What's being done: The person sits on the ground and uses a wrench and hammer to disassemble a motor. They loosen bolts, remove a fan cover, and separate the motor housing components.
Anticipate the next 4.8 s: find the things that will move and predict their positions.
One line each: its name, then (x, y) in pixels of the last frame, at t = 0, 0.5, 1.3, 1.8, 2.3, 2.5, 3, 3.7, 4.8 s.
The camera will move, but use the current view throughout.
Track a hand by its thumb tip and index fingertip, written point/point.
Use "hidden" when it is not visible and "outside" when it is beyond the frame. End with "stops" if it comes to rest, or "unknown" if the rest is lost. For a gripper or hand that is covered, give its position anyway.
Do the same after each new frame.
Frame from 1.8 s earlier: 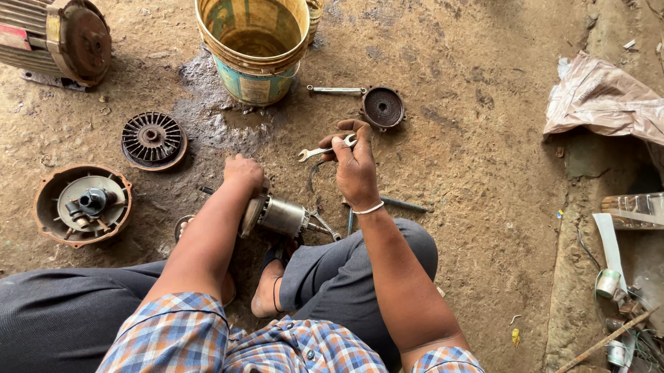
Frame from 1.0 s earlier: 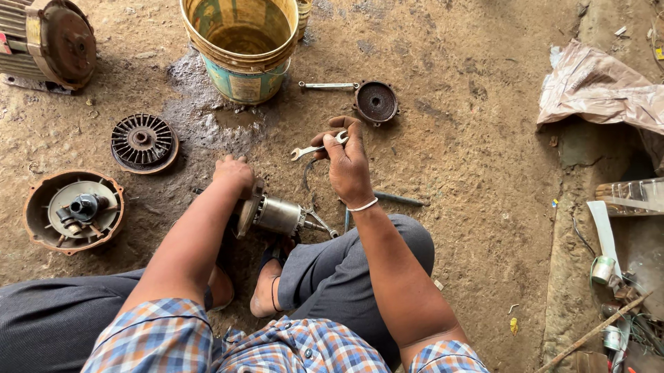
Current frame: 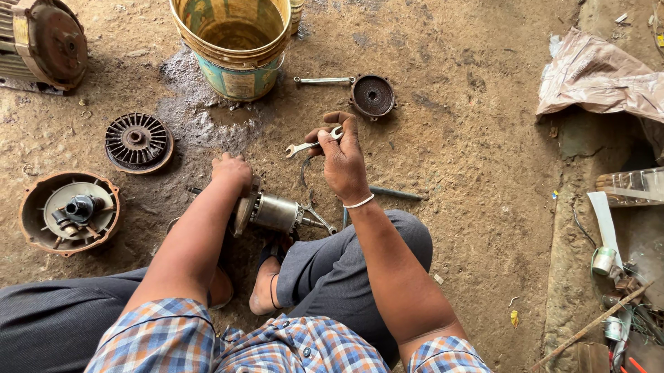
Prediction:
silver open-ended wrench: (313, 143) (314, 144) (313, 143) (315, 144) (317, 141) (317, 141) (318, 138) (313, 141) (334, 132)
left hand: (248, 193)/(243, 176) (249, 195)/(242, 179) (249, 189)/(248, 177) (246, 196)/(248, 177) (250, 189)/(249, 174) (251, 193)/(248, 178) (232, 160)/(246, 154) (251, 196)/(245, 175) (261, 172)/(261, 163)
right hand: (324, 131)/(325, 119) (324, 131)/(326, 120) (326, 129)/(326, 119) (326, 129)/(326, 119) (328, 129)/(329, 117) (328, 129)/(329, 118) (330, 126)/(332, 114) (325, 128)/(326, 116) (343, 119)/(347, 103)

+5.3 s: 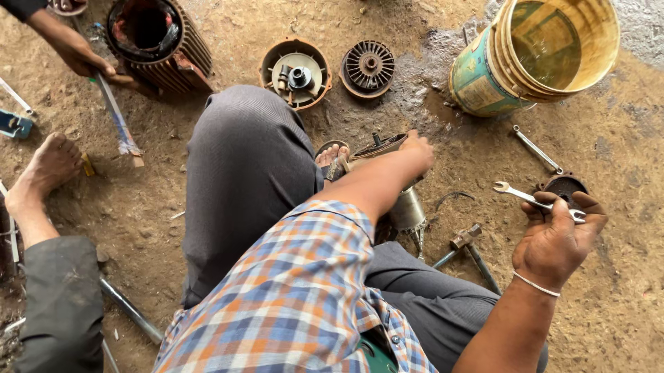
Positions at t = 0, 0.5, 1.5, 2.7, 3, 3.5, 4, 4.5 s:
silver open-ended wrench: (538, 202) (538, 200) (448, 189) (406, 171) (445, 162) (416, 167) (407, 169) hidden
motor rotor assembly with rusty housing: (398, 189) (398, 189) (392, 184) (393, 169) (393, 186) (395, 186) (396, 168) (393, 186)
left hand: (414, 175)/(422, 165) (422, 170)/(428, 166) (390, 132)/(386, 125) (389, 134)/(387, 133) (388, 134)/(386, 134) (388, 137)/(388, 136) (388, 134)/(387, 131) (411, 137)/(384, 141)
right hand: (561, 202)/(583, 195) (562, 199)/(582, 194) (461, 170)/(468, 165) (395, 186)/(390, 175) (453, 158)/(458, 150) (430, 149)/(428, 142) (394, 176)/(391, 165) (431, 159)/(421, 182)

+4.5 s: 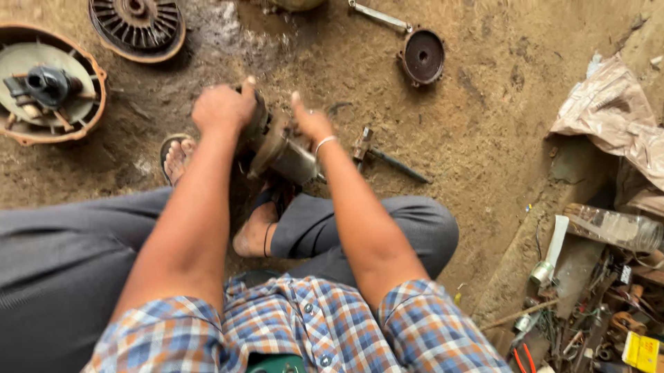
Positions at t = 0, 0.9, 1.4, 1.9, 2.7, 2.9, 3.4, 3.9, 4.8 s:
silver open-ended wrench: hidden hidden hidden (294, 73) (277, 85) hidden hidden hidden (289, 90)
motor rotor assembly with rusty housing: (270, 143) (282, 105) (277, 115) (270, 122) (270, 127) (272, 129) (270, 121) (280, 131) (281, 134)
left hand: (252, 79)/(228, 98) (288, 75)/(273, 78) (257, 111)/(241, 120) (252, 71)/(245, 71) (259, 89)/(248, 81) (263, 88)/(258, 80) (270, 88)/(268, 91) (277, 97)/(278, 86) (266, 79)/(258, 75)
right hand: (289, 90)/(295, 117) (320, 85)/(302, 100) (287, 127)/(295, 133) (314, 17)/(305, 28) (275, 41)/(271, 52) (290, 27)/(280, 41) (299, 40)/(289, 55) (284, 129)/(288, 122) (291, 68)/(290, 54)

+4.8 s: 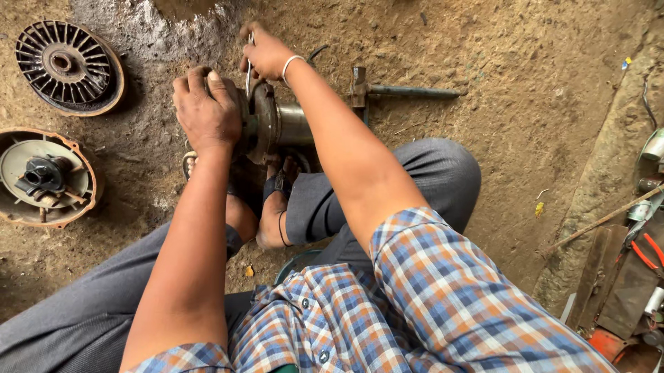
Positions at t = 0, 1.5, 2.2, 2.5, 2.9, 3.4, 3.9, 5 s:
silver open-ended wrench: (249, 68) (319, 50) (323, 45) (329, 41) (317, 49) (254, 51) (248, 72) (254, 68)
left hand: (212, 74)/(206, 71) (255, 69)/(248, 66) (257, 73)/(252, 65) (262, 72)/(250, 63) (245, 73)/(233, 40) (172, 88)/(155, 81) (177, 93)/(169, 87) (181, 90)/(171, 84)
right hand: (236, 43)/(229, 27) (336, 33)/(341, 17) (340, 27)/(346, 11) (344, 24)/(350, 7) (332, 20)/(332, 15) (240, 19)/outside (232, 48)/(223, 42) (237, 33)/(232, 25)

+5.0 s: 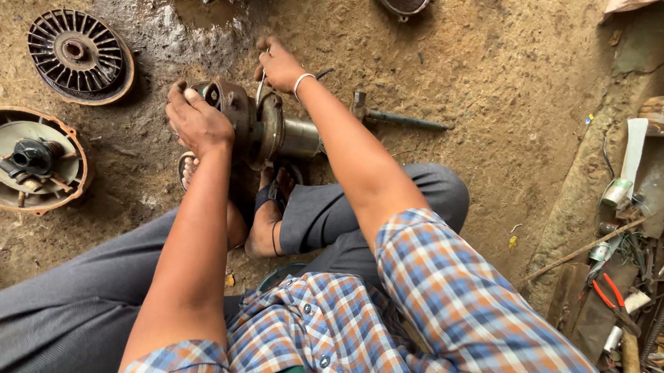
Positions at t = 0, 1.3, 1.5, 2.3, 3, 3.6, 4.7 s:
silver open-ended wrench: (262, 80) (329, 49) (336, 48) (330, 51) (334, 49) (333, 51) (343, 55)
left hand: (189, 91)/(179, 84) (271, 72)/(265, 65) (275, 83)/(264, 71) (269, 86)/(258, 76) (269, 96)/(255, 77) (270, 97)/(251, 73) (268, 87)/(253, 70)
right hand: (252, 47)/(247, 38) (344, 33)/(354, 16) (352, 29)/(362, 14) (347, 32)/(356, 18) (351, 32)/(358, 18) (349, 35)/(357, 21) (361, 38)/(368, 25)

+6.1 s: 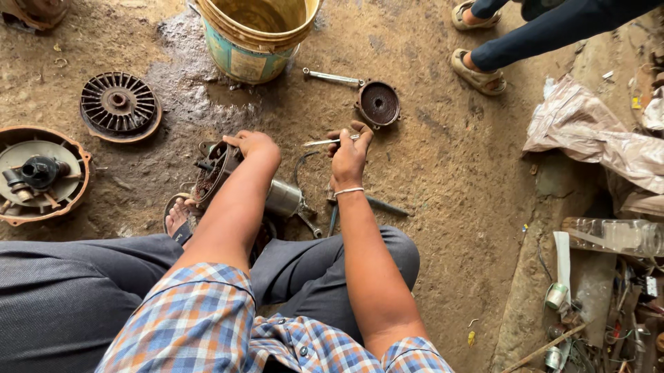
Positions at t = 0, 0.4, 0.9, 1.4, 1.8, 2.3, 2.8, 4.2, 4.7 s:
silver open-ended wrench: (331, 141) (435, 154) hidden hidden hidden hidden hidden hidden hidden
motor rotor assembly with rusty housing: (259, 191) (254, 184) (250, 182) (256, 180) (257, 179) (256, 176) (243, 171) stops
metal-handled hammer: (376, 203) (376, 203) (376, 203) (346, 195) (369, 141) (296, 196) (256, 214) (244, 209) (245, 209)
left hand: (265, 155)/(256, 141) (241, 140)/(238, 120) (221, 180)/(199, 171) (244, 197)/(219, 184) (246, 192)/(220, 180) (243, 187)/(223, 176) (244, 188)/(217, 179) (232, 195)/(214, 183) (226, 193)/(213, 180)
right hand: (347, 131)/(351, 125) (455, 157)/(457, 154) (361, 257)/(372, 245) (354, 209)/(364, 194) (386, 149)/(402, 143) (301, 159)/(306, 164) (263, 181)/(266, 185) (250, 186)/(254, 188) (244, 177)/(254, 182)

